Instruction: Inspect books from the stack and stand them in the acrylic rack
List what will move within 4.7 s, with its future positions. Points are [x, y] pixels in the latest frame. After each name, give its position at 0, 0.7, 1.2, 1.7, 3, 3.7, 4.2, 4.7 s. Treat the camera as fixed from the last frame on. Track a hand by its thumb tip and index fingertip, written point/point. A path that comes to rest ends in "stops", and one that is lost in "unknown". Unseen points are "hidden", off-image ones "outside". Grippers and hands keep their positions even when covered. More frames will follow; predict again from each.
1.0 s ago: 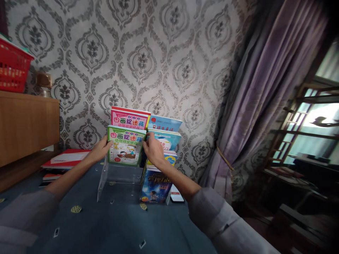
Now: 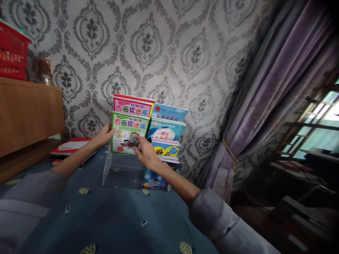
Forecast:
red picture puzzle book: [73, 146] [73, 146] [77, 145] hidden [77, 146] [73, 156] [62, 205] [99, 243]
left hand: [116, 129]/[115, 129] [107, 138]/[109, 135] [81, 155]/[77, 149] unknown
right hand: [135, 148]/[131, 137] [131, 164]/[126, 155] [126, 219]/[119, 212] [127, 218]/[119, 215] [126, 218]/[119, 218] [125, 218]/[119, 219] [124, 221]/[117, 220] [128, 216]/[123, 213]

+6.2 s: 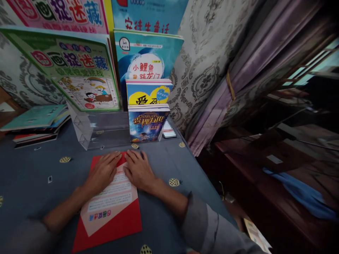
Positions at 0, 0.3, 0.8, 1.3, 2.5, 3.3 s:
red picture puzzle book: [110, 198] [110, 198] [110, 193] [110, 191] [108, 190] [103, 194]
left hand: [114, 165]/[123, 155] [117, 164]/[123, 155] [124, 180]/[134, 170] [125, 224]/[143, 215] [94, 164]/[106, 161] [124, 177]/[127, 164]
right hand: [124, 167]/[122, 156] [126, 163]/[124, 153] [131, 160]/[125, 152] [125, 166]/[125, 153] outside/[67, 246] [50, 240]/[54, 238]

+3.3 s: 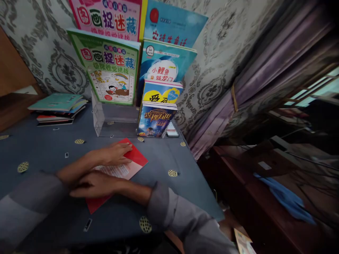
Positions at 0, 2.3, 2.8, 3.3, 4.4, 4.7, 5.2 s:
red picture puzzle book: [112, 171] [113, 156] [111, 162] [113, 167] [112, 163] [111, 164] [114, 164]
right hand: [69, 198]/[72, 197] [140, 157]/[135, 156] [133, 176]/[128, 168] [131, 171]/[130, 169] [107, 187]/[99, 182] [108, 186]/[99, 183] [111, 181]/[103, 178]

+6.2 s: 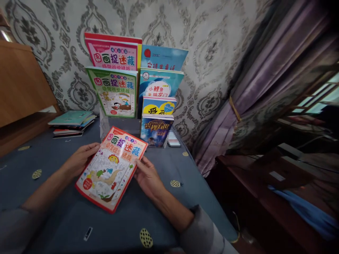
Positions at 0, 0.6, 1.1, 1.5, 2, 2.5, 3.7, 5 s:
red picture puzzle book: [111, 169] [102, 182] [100, 178] [101, 177] [98, 183] [102, 181] [105, 176] [103, 174]
left hand: [104, 149]/[104, 150] [119, 165]/[121, 163] [126, 190]/[127, 185] [124, 188]/[126, 188] [94, 172]/[98, 163] unknown
right hand: [136, 159]/[133, 155] [137, 172]/[134, 167] [137, 173]/[132, 170] [136, 174]/[129, 173] [130, 187]/[124, 187] [124, 178]/[117, 171] [123, 174]/[120, 164] [126, 172]/[120, 166]

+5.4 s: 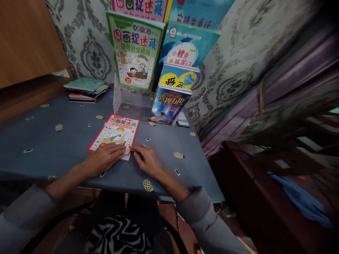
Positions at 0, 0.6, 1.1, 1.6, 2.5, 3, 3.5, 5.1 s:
red picture puzzle book: [115, 135] [114, 138] [113, 138] [115, 137] [116, 140] [117, 139] [119, 135] [129, 62]
left hand: [121, 156]/[128, 152] [122, 158]/[126, 153] [122, 159]/[126, 149] [121, 157]/[126, 146] [114, 125]/[116, 120] [112, 122]/[114, 119] [112, 112]/[111, 119] [132, 61]/[121, 34]
right hand: [134, 153]/[126, 148] [130, 160]/[124, 156] [129, 162]/[124, 158] [130, 157]/[124, 155] [134, 128]/[134, 121] [123, 156]/[129, 133] [123, 152]/[130, 133] [140, 72]/[156, 34]

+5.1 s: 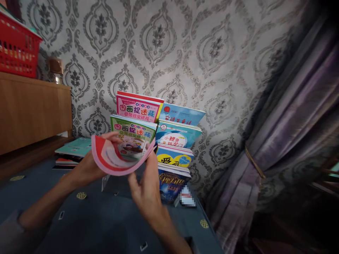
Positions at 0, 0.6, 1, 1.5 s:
red picture puzzle book: [121, 159] [132, 133] [133, 132] [132, 136]
left hand: [124, 158]/[118, 132] [125, 134]/[114, 124] [121, 131]/[117, 128] [121, 134]/[115, 135]
right hand: [131, 168]/[148, 142] [145, 148]/[157, 128] unknown

